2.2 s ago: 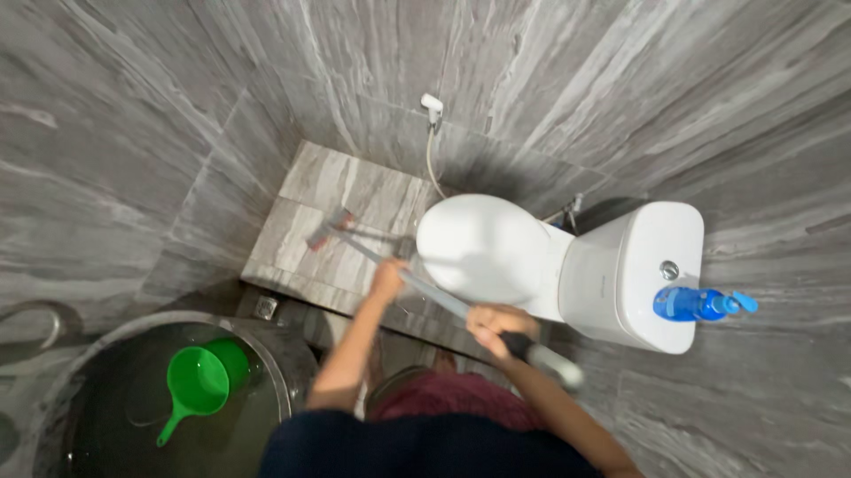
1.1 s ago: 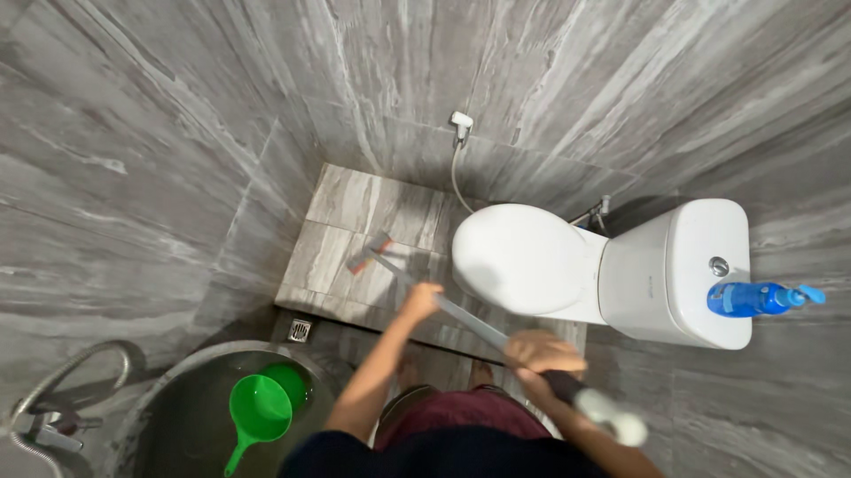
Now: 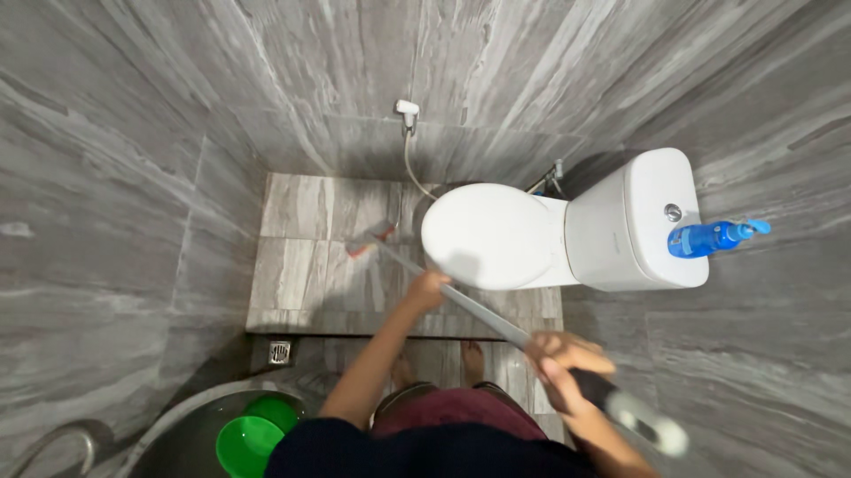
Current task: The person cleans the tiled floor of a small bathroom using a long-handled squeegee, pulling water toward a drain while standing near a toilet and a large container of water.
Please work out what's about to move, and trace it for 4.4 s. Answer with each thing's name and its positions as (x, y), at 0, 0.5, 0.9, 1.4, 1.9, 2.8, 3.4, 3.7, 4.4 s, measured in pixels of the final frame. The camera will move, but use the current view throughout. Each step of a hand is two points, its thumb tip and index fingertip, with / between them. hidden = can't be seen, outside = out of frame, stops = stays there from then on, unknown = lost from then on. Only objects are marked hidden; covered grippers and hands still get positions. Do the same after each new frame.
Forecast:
long-handled gray and orange floor squeegee: (461, 299) (431, 270) (484, 288) (478, 273) (432, 258) (427, 296) (366, 286) (418, 314) (454, 296)
left hand: (449, 289)/(450, 282) (420, 250)/(416, 250) (462, 285)/(462, 275) (456, 271)/(455, 258) (411, 239)/(409, 240) (424, 285)/(421, 277) (362, 264)/(359, 265) (411, 305)/(409, 300) (434, 289)/(432, 288)
right hand: (542, 360)/(549, 378) (486, 318)/(495, 329) (577, 347)/(592, 350) (567, 312)/(576, 318) (495, 293)/(505, 304) (498, 348)/(510, 361) (402, 346)/(417, 355) (484, 393)/(501, 396) (545, 348)/(562, 352)

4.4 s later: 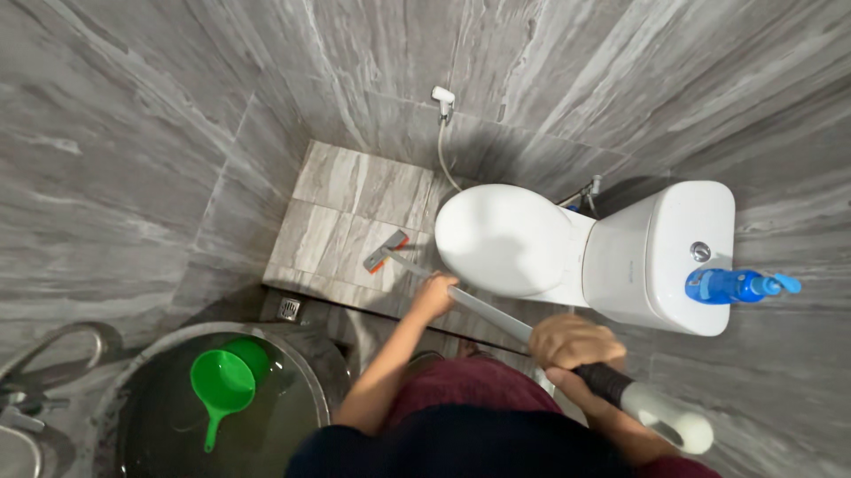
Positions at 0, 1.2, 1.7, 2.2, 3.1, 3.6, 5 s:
long-handled gray and orange floor squeegee: (469, 300) (405, 276) (419, 284) (451, 301) (436, 295) (451, 310) (426, 291)
left hand: (453, 290)/(452, 289) (399, 257)/(399, 256) (418, 270)/(416, 263) (451, 294)/(445, 290) (438, 287)/(436, 283) (444, 297)/(445, 296) (416, 279)/(415, 272)
right hand: (545, 373)/(563, 381) (441, 332)/(453, 339) (447, 346)/(453, 348) (483, 389)/(494, 400) (472, 375)/(485, 386) (522, 397)/(532, 415) (484, 334)/(487, 342)

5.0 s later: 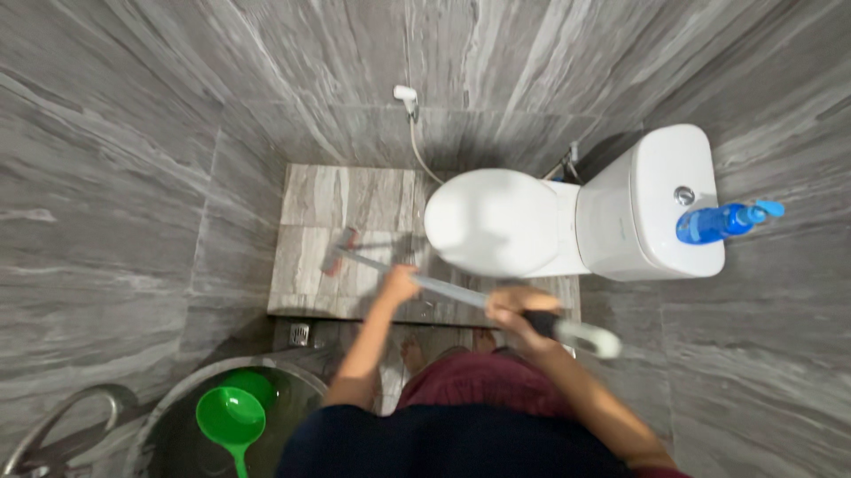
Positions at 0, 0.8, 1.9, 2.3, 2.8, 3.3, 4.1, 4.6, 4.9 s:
long-handled gray and orange floor squeegee: (436, 285) (448, 295) (470, 301) (404, 286) (406, 289) (435, 308) (451, 304) (434, 283) (465, 294)
left hand: (424, 278)/(421, 271) (437, 289)/(433, 279) (463, 298)/(461, 293) (402, 270)/(400, 263) (409, 278)/(410, 275) (432, 307)/(428, 301) (449, 299)/(448, 291) (425, 275)/(421, 269) (454, 289)/(452, 282)
right hand: (500, 312)/(505, 319) (515, 319)/(516, 321) (545, 361)/(559, 359) (440, 337)/(444, 344) (429, 351)/(442, 359) (465, 379)/(480, 387) (495, 380)/(507, 381) (493, 315)/(500, 321) (545, 357)/(553, 356)

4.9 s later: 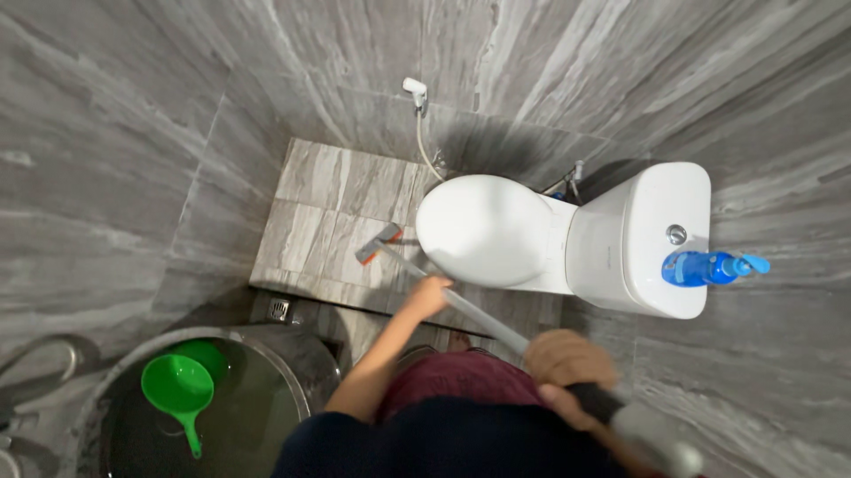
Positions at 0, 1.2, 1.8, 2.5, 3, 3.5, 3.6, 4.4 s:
long-handled gray and orange floor squeegee: (464, 305) (420, 300) (391, 286) (375, 279) (381, 285) (420, 305) (413, 306) (422, 319)
left hand: (452, 296)/(450, 289) (408, 285)/(406, 280) (390, 274)/(390, 271) (376, 263)/(379, 258) (390, 273)/(389, 271) (425, 305)/(420, 298) (420, 306)/(413, 299) (421, 308)/(419, 303)
right hand: (542, 388)/(551, 388) (480, 342)/(497, 351) (424, 336)/(443, 347) (403, 327)/(403, 331) (389, 348)/(395, 350) (442, 372)/(456, 390) (436, 377)/(450, 388) (460, 410)/(476, 412)

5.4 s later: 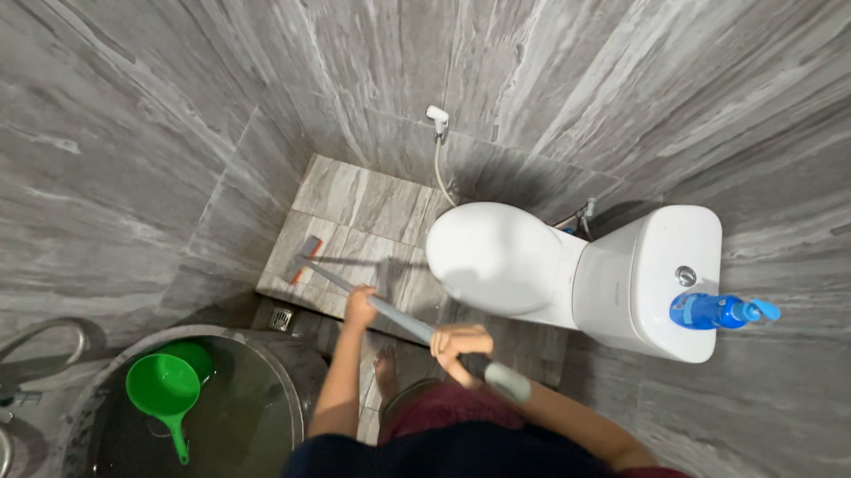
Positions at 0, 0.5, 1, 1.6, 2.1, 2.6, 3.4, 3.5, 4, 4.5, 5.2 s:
long-handled gray and orange floor squeegee: (391, 312) (442, 316) (424, 315) (363, 277) (406, 327) (409, 325) (435, 321) (451, 333) (401, 289) (432, 322) (437, 325)
left hand: (385, 294)/(383, 289) (437, 305)/(437, 299) (426, 303)/(428, 296) (373, 261)/(377, 254) (410, 323)/(411, 319) (410, 320)/(413, 314) (432, 311)/(434, 307) (443, 325)/(444, 320) (393, 276)/(398, 265) (423, 315)/(423, 309) (435, 320)/(436, 315)
right hand: (437, 352)/(450, 363) (492, 386)/(507, 396) (453, 383)/(466, 404) (372, 333)/(376, 348) (411, 403)/(425, 416) (422, 400)/(430, 416) (497, 399)/(502, 415) (519, 421)/(527, 435) (449, 342)/(454, 356) (491, 378)/(507, 393) (489, 396)/(509, 408)

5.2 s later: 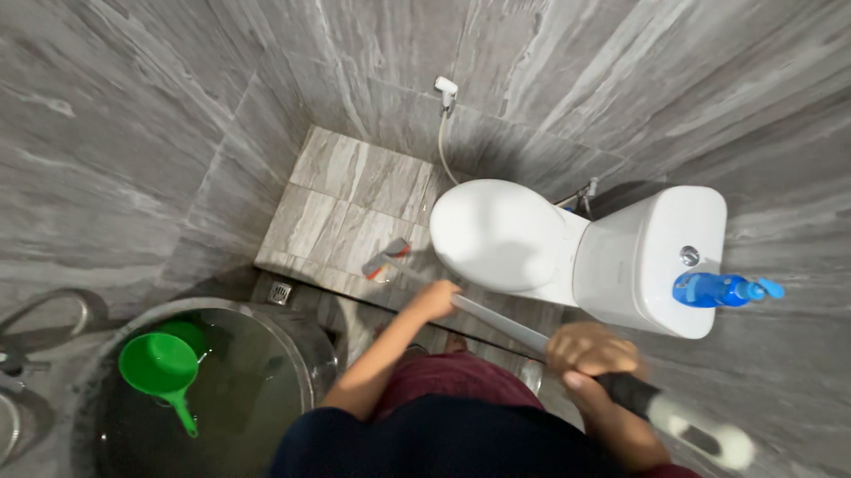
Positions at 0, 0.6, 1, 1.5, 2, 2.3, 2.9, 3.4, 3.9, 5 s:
long-handled gray and orange floor squeegee: (475, 309) (438, 300) (391, 259) (434, 289) (430, 292) (447, 311) (475, 327) (398, 290) (390, 314) (405, 294)
left hand: (459, 306)/(459, 301) (428, 299)/(427, 298) (386, 246)/(392, 242) (427, 283)/(425, 281) (421, 292)/(423, 279) (440, 303)/(437, 299) (460, 317)/(458, 312) (393, 276)/(392, 274) (389, 311)/(390, 303) (400, 279)/(401, 269)
right hand: (567, 376)/(584, 387) (504, 351)/(507, 356) (422, 312)/(420, 315) (494, 361)/(501, 372) (488, 340)/(499, 358) (498, 388)/(513, 390) (539, 424)/(557, 427) (448, 340)/(454, 353) (429, 376)/(445, 381) (442, 351)/(448, 360)

